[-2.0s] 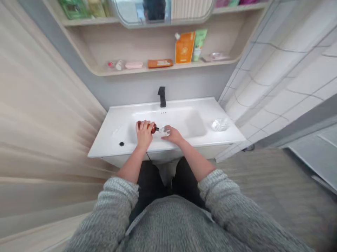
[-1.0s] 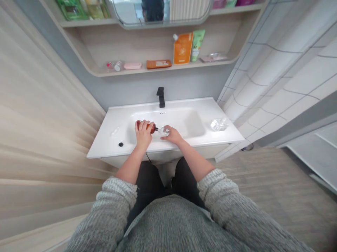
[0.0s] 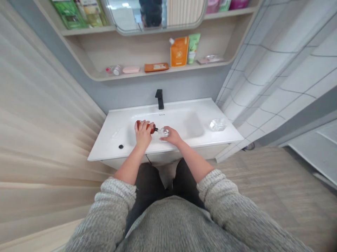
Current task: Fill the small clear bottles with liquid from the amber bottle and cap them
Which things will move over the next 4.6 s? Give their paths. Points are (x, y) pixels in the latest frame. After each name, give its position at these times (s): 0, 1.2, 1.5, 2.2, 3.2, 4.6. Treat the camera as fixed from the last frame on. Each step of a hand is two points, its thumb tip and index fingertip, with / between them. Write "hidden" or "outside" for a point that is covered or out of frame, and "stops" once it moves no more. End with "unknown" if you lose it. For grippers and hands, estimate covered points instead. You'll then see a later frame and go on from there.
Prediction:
amber bottle: (146, 127) (146, 125) (146, 125) (146, 125) (146, 123) (148, 120)

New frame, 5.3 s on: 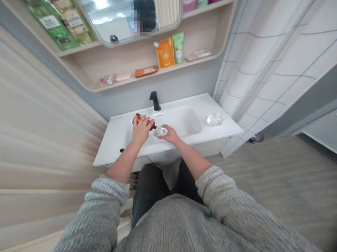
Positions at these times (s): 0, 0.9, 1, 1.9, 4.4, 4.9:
amber bottle: (144, 122) (145, 119) (145, 119) (148, 115) (100, 147) (99, 147)
white pump cap with tube: (116, 139) (116, 139) (116, 139) (116, 139) (116, 139) (125, 135)
left hand: (148, 127)/(154, 121) (149, 126)/(156, 120) (149, 126)/(156, 120) (154, 123)/(161, 119) (108, 146)/(91, 145) (115, 138)/(113, 135)

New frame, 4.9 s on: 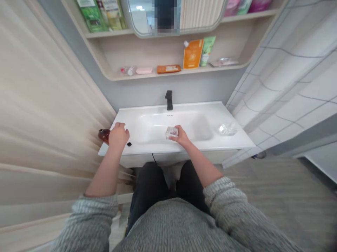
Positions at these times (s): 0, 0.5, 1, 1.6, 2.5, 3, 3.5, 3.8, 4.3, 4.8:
white pump cap with tube: (135, 130) (147, 128) (160, 126) (169, 128) (170, 131) (170, 131) (172, 131) (171, 131) (171, 131) (170, 133)
left hand: (125, 131)/(123, 127) (134, 131)/(132, 130) (161, 129)/(161, 126) (167, 131)/(168, 127) (173, 130)/(165, 130) (172, 131)/(169, 126) (170, 136)/(173, 130) (174, 132)/(169, 130) (172, 132)/(167, 130) (168, 134)/(170, 133)

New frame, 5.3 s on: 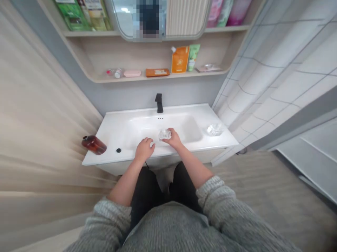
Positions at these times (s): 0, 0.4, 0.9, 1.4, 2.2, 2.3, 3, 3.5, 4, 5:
amber bottle: (95, 145) (95, 145) (95, 145) (95, 145) (95, 145) (95, 145) (95, 145) (95, 145) (95, 145) (148, 139)
small clear bottle: (165, 134) (183, 120) (200, 119) (201, 120) (204, 120) stops
white pump cap with tube: (163, 134) (182, 118) hidden hidden (205, 117) stops
black screw cap: (118, 150) (118, 150) (118, 150) (118, 150) (118, 150) (117, 149) (108, 143) (74, 137) (82, 136) (137, 133)
left hand: (153, 144)/(153, 143) (152, 145)/(153, 145) (152, 145)/(152, 146) (152, 145)/(152, 147) (143, 143)/(143, 139) (129, 145)/(126, 139) (111, 143)/(108, 141) (70, 136)/(71, 133) (86, 137)/(83, 135) (146, 137)/(136, 131)
right hand: (162, 139)/(167, 131) (180, 122)/(186, 116) (200, 119)/(207, 113) (200, 119)/(211, 109) (169, 144)/(170, 144) (169, 144)/(170, 144) (170, 144)/(171, 143) (170, 144)/(172, 144) (171, 144)/(172, 144) (161, 148)/(163, 131)

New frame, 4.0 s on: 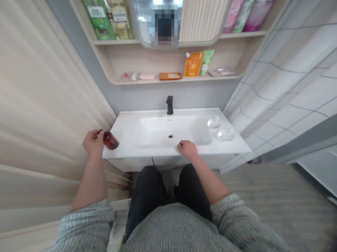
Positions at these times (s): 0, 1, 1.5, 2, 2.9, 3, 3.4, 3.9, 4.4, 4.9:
amber bottle: (110, 141) (158, 138) (171, 135) (171, 137) (171, 138) (171, 137) (171, 138) (218, 140) (246, 141) (244, 137)
black screw cap: (100, 132) (148, 132) (160, 132) (160, 135) (161, 137) (160, 136) (161, 137) (228, 130) (254, 134) (251, 131)
left hand: (103, 132)/(101, 131) (156, 136)/(147, 130) (160, 132)/(158, 132) (161, 136)/(158, 136) (160, 136)/(160, 136) (161, 137)/(160, 134) (161, 134)/(161, 136) (160, 133)/(161, 136) (162, 135)/(162, 137) (163, 136)/(162, 138)
right hand: (179, 145)/(180, 146) (170, 149)/(172, 132) (171, 143)/(174, 132) (172, 144)/(173, 133) (172, 145)/(173, 134) (172, 145)/(173, 134) (172, 143)/(172, 135) (215, 146)/(219, 137) (236, 144)/(250, 142) (235, 143)/(247, 141)

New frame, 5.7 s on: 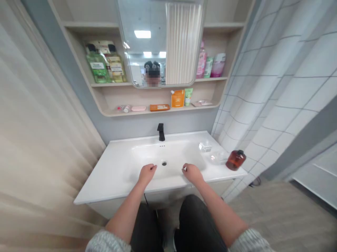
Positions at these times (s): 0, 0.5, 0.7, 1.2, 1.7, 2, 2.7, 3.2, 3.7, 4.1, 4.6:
amber bottle: (235, 160) (235, 160) (235, 160) (235, 160) (235, 160) (235, 160) (176, 162) (165, 163) stops
black screw cap: (241, 153) (241, 153) (241, 153) (241, 153) (241, 153) (241, 153) (176, 156) (165, 157) (163, 161) stops
left hand: (157, 166)/(151, 173) (157, 166)/(151, 174) (157, 166)/(151, 173) (156, 167)/(152, 174) (156, 167)/(151, 174) (156, 167)/(151, 174) (158, 171)/(158, 165) (161, 172)/(160, 162) (160, 164)/(162, 161) (162, 167)/(158, 169) (163, 161)/(160, 163)
right hand: (185, 170)/(183, 169) (181, 169)/(180, 169) (181, 170)/(179, 171) (182, 170)/(182, 173) (221, 160)/(224, 155) (233, 157)/(253, 150) (172, 165)/(175, 151) (161, 170)/(164, 159) (165, 173)/(164, 160) stops

